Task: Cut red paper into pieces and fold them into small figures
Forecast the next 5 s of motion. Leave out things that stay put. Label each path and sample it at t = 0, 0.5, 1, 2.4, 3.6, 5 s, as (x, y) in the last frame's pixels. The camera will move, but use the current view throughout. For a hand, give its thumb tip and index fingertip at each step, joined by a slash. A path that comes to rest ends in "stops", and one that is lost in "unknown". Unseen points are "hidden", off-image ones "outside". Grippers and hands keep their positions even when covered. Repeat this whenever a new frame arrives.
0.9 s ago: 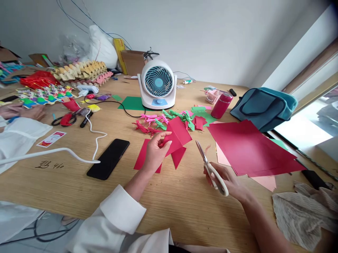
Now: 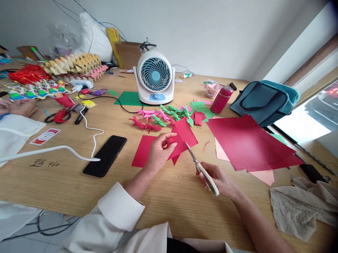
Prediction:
folded red paper piece: (180, 138) (181, 139) (180, 139) (180, 140) (182, 144) (183, 148)
left hand: (176, 144)/(176, 135) (176, 145)/(176, 135) (176, 145)/(177, 136) (177, 145)/(176, 136) (180, 148)/(180, 139) (183, 150)/(182, 141)

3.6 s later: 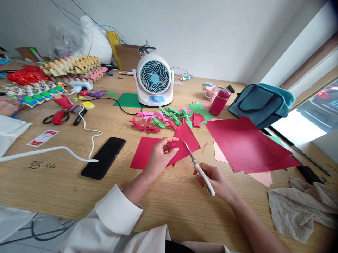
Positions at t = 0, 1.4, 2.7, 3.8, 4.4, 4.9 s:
folded red paper piece: (181, 145) (182, 150) (182, 153) (184, 156) (184, 157) (186, 160)
left hand: (179, 149)/(178, 140) (182, 152)/(181, 143) (183, 153)/(184, 145) (185, 154)/(186, 148) (185, 154)/(187, 148) (186, 155)/(189, 150)

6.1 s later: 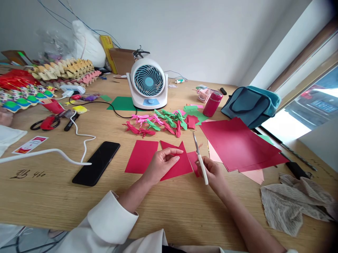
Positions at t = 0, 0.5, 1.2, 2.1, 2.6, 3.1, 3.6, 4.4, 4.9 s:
white-handled scissors: (200, 160) (227, 151) (229, 155) stops
folded red paper piece: (181, 163) (172, 155) (165, 149) (168, 148) (178, 150) (174, 151) (181, 151) (186, 148) (179, 155)
red paper strip: (194, 162) (194, 162) (194, 153) (195, 132) stops
left hand: (180, 157)/(182, 152) (172, 149)/(171, 143) (164, 144)/(161, 141) (165, 145)/(166, 140) (175, 152)/(170, 147) (179, 154)/(176, 158) (175, 153)/(176, 154) (172, 151)/(174, 157) (177, 160)/(175, 163)
right hand: (197, 162)/(199, 168) (226, 154)/(230, 155) (192, 173)/(191, 162) (187, 138)/(186, 137) (175, 156)/(175, 156) (175, 161)/(174, 165) (185, 158)/(185, 168) (198, 151)/(199, 160) (187, 158)/(191, 164)

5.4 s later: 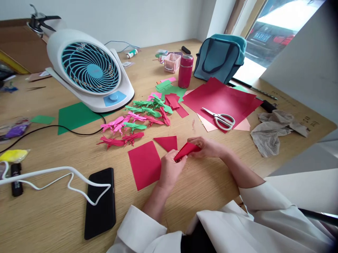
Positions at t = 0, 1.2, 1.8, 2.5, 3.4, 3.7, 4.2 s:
folded red paper piece: (186, 150) (189, 137) (189, 141) (193, 143) (196, 143) stops
left hand: (185, 156)/(183, 160) (193, 142)/(188, 149) (181, 140)/(179, 150) (183, 142)/(182, 152) (182, 142)/(181, 146) (179, 142)/(179, 146) (179, 140)/(180, 138)
right hand: (189, 156)/(191, 156) (199, 148)/(199, 152) (200, 155)/(206, 162) (205, 145)/(205, 149) (201, 142)/(206, 146) (201, 142)/(208, 145) (206, 137)/(201, 137)

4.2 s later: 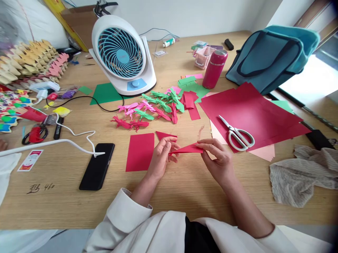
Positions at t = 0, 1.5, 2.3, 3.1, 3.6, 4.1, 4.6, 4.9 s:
folded red paper piece: (189, 149) (188, 146) (192, 154) (184, 151) (191, 150) (188, 152) (191, 159) (194, 163)
left hand: (170, 142)/(176, 140) (178, 149)/(181, 144) (181, 153)/(182, 149) (176, 154)/(179, 153) (190, 155)/(187, 152) (188, 156)/(185, 154) (190, 164)/(188, 161) (193, 167)/(191, 166)
right hand: (203, 150)/(195, 147) (205, 149)/(201, 137) (202, 147)/(202, 141) (198, 146)/(194, 146) (200, 149)/(195, 148) (198, 153)/(192, 152) (199, 155)/(195, 156) (202, 158)/(198, 161)

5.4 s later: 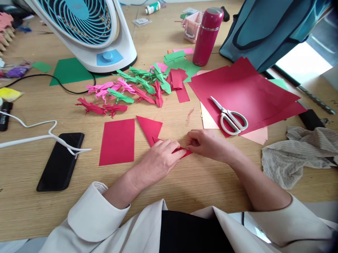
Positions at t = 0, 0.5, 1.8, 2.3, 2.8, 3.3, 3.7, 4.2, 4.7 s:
left hand: (179, 157)/(186, 154) (179, 157)/(185, 154) (176, 151)/(175, 154) (176, 149)/(174, 152) stops
right hand: (190, 146)/(194, 148) (196, 148)/(198, 150) (200, 147)/(200, 150) (201, 148)/(199, 151) (197, 151)/(192, 150) (204, 150)/(195, 152) (204, 149)/(195, 152) (201, 147)/(197, 152) (200, 147)/(199, 151)

